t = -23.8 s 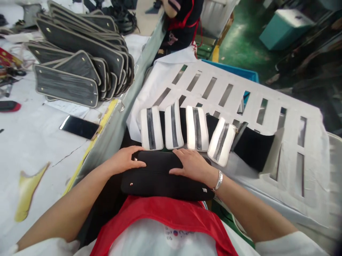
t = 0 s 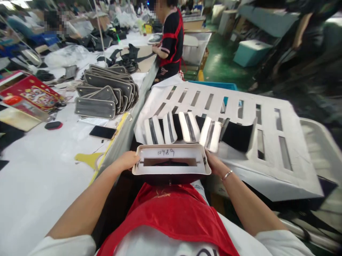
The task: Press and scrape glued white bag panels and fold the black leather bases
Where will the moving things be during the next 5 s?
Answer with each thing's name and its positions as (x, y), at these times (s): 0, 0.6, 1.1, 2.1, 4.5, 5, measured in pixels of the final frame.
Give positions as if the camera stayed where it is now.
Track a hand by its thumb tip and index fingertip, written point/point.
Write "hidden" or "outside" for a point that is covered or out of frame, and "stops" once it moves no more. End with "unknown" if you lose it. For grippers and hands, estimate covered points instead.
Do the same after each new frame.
black leather bag with white inner frame: (171, 162) (164, 165) (169, 166) (170, 162) hidden hidden
black and beige insert with dark-striped panel: (239, 137) (239, 137) (239, 137) (239, 137) (257, 130) (259, 130)
left hand: (137, 157)/(135, 162) (136, 159)/(134, 165) (135, 158)/(134, 164) (140, 167)/(137, 169) unknown

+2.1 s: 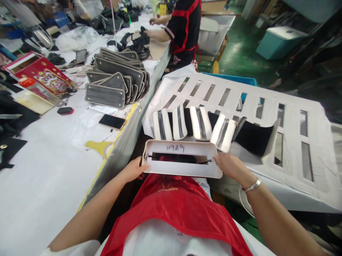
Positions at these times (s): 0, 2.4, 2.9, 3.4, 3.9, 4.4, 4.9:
black leather bag with white inner frame: (182, 159) hidden hidden (178, 160) (177, 165) (174, 165) (178, 170)
black and beige insert with dark-striped panel: (256, 138) (287, 134) (296, 135) (316, 139) (192, 133) (179, 141) (177, 155)
right hand: (215, 157)/(218, 162) (300, 146)/(298, 149) unknown

